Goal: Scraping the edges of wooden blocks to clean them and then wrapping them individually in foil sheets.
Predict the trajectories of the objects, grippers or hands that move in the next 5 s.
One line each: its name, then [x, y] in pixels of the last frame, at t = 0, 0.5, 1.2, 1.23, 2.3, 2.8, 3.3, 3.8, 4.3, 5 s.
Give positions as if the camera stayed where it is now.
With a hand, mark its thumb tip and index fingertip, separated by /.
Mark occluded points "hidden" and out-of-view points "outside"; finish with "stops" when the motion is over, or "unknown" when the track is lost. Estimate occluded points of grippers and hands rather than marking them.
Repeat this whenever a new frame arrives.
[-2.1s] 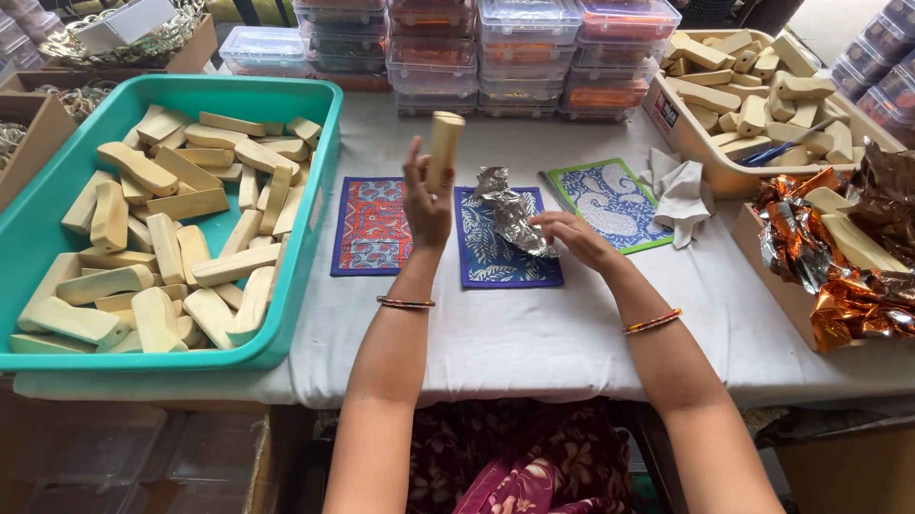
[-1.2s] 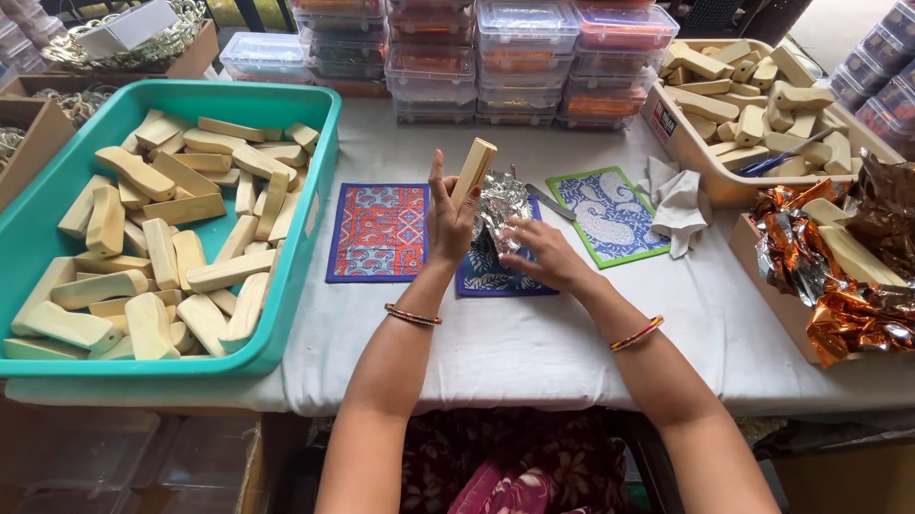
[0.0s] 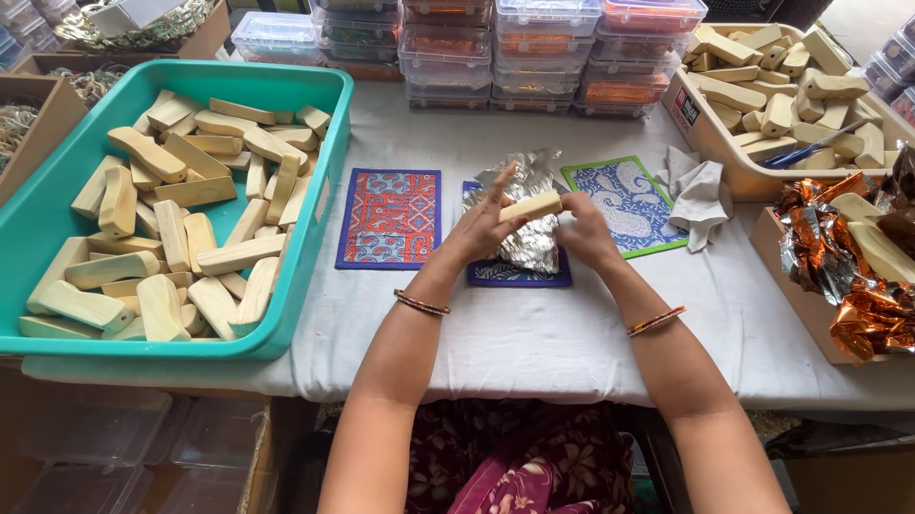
pale wooden block: [529, 208] [516, 210] [496, 168] [503, 173] [511, 204] [516, 239] [529, 266] [560, 232] [507, 207] [522, 236]
silver and copper foil sheet: [526, 217] [487, 191] [508, 234] [508, 234] [507, 217] [499, 208] [509, 223] [511, 218] [514, 221] [509, 212]
left hand: [526, 218]/[507, 158] [515, 224]/[502, 164] [498, 189]/[473, 141] [501, 191]/[475, 142] [510, 214]/[491, 155] [511, 255]/[522, 193] [491, 223]/[479, 180] [494, 267]/[474, 195] [494, 265]/[458, 173] [495, 264]/[463, 171]
right hand: [550, 230]/[555, 206] [517, 255]/[520, 241] [532, 279]/[524, 274] [530, 277]/[523, 271] [542, 231]/[547, 211] [527, 256]/[526, 228] [547, 285]/[540, 258] [567, 253]/[570, 224] [513, 224]/[522, 204] [533, 254]/[530, 225]

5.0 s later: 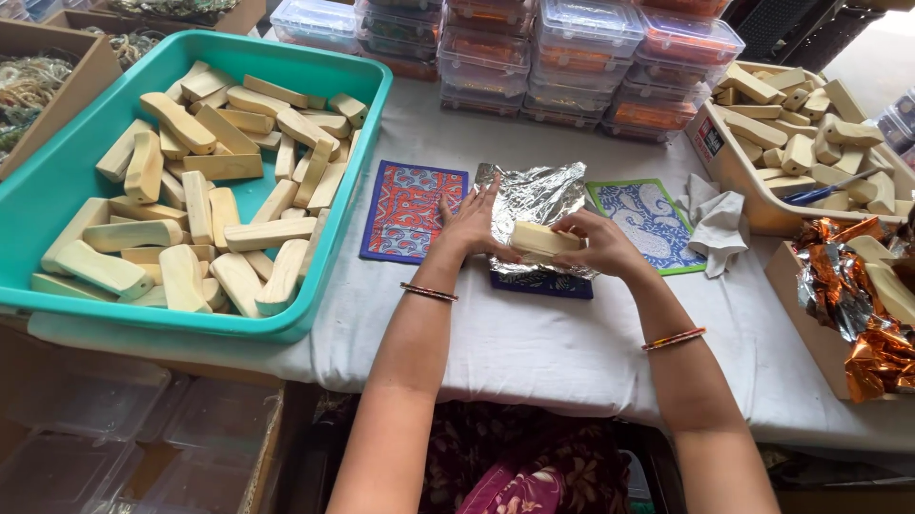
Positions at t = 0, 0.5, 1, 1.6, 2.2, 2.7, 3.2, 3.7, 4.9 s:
silver and copper foil sheet: [535, 217] [530, 212] [529, 214] [538, 199] [549, 210] [547, 213] [543, 210] [533, 217] [528, 222]
left hand: [516, 267]/[492, 172] [544, 280]/[553, 226] [537, 261]/[539, 226] [556, 243]/[542, 243] [536, 241]/[536, 232] [534, 240]/[531, 232] [532, 236]/[532, 227] stops
right hand: [556, 261]/[555, 232] [553, 263]/[553, 231] [557, 295]/[557, 252] [562, 240]/[564, 234] [616, 198]/[621, 190] [588, 214]/[582, 213] [558, 236]/[556, 230] [555, 237]/[559, 230] [566, 236]/[573, 239]

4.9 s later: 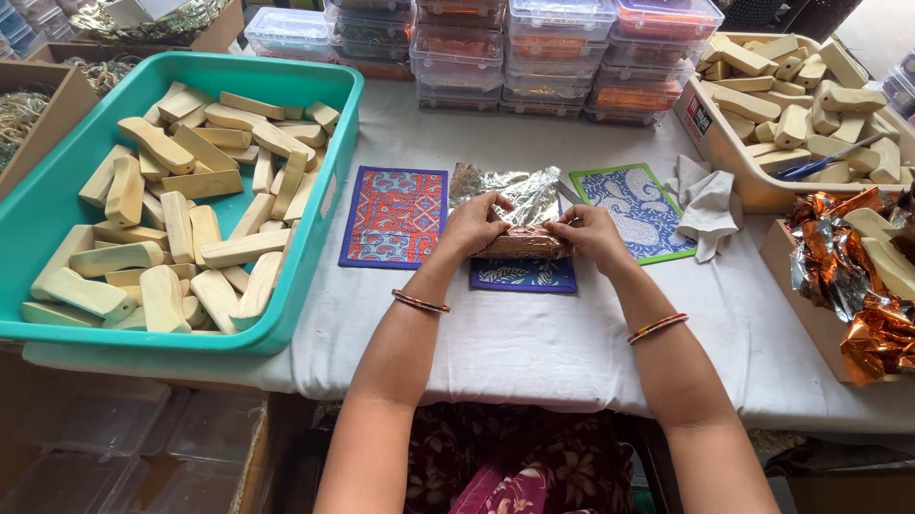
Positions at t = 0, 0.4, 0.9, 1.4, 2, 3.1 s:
silver and copper foil sheet: [510, 210] [509, 204] [515, 204] [503, 210] [517, 201] [521, 228]
left hand: [511, 227]/[510, 210] [509, 225]/[506, 205] [507, 227]/[507, 190] [471, 177]/[459, 185] [497, 262]/[515, 234] [500, 274]/[518, 244]
right hand: [548, 222]/[555, 224] [517, 247]/[514, 235] [516, 257]/[516, 232] [512, 259]/[512, 233] [514, 254]/[513, 233] [519, 183]/[491, 209]

